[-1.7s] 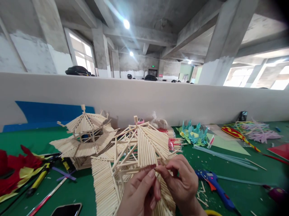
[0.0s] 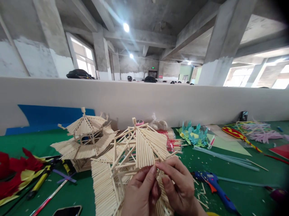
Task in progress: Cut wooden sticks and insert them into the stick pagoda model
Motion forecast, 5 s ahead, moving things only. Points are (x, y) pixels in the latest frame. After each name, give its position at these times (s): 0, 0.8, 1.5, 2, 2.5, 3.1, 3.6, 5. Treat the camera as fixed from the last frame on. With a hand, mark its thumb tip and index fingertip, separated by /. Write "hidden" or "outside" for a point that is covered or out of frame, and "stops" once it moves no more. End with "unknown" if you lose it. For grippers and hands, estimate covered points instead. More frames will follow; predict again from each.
short wooden stick: (155, 164) (166, 183) outside outside outside outside outside hidden
red and yellow handled scissors: (210, 215) (210, 215) outside outside outside outside outside outside
left hand: (159, 168)/(158, 173) (171, 196)/(168, 195) unknown
right hand: (164, 179)/(157, 165) (199, 191)/(190, 178) outside outside outside outside outside outside

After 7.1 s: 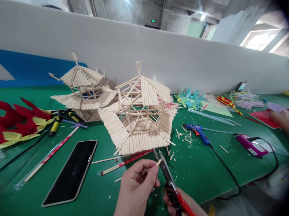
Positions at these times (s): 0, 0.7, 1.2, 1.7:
short wooden stick: (158, 163) (159, 164) (159, 166) (161, 169)
left hand: (159, 166)/(160, 169) (160, 169)/(159, 169) (158, 169)/(157, 171) (157, 179)/(164, 178)
right hand: (165, 182)/(162, 198) (169, 208)/(164, 184) (169, 208)/(167, 179) unknown

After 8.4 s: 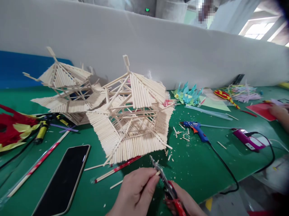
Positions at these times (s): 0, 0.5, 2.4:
short wooden stick: (158, 173) (165, 184) hidden
red and yellow handled scissors: (169, 187) (171, 189) (171, 192)
left hand: (157, 177)/(162, 184) (164, 188)/(171, 197) unknown
right hand: (165, 176)/(166, 195) (160, 208)/(164, 181) (182, 189)/(175, 182)

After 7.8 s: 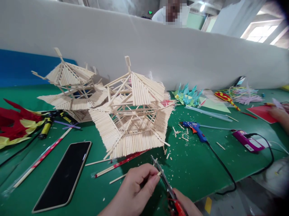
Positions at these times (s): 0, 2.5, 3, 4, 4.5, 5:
short wooden stick: (159, 174) (160, 176) (159, 175) (156, 175) (155, 180) (150, 180)
red and yellow handled scissors: (169, 190) (176, 199) (175, 192) (172, 196) (182, 190) (193, 184)
left hand: (157, 175)/(158, 186) (158, 179)/(163, 194) (160, 180)/(164, 193) (156, 179)/(155, 197) (157, 181)/(154, 200) (150, 179)/(152, 194)
right hand: (163, 202)/(161, 200) (173, 207)/(170, 197) (175, 192)/(171, 186) (168, 201)/(165, 193) unknown

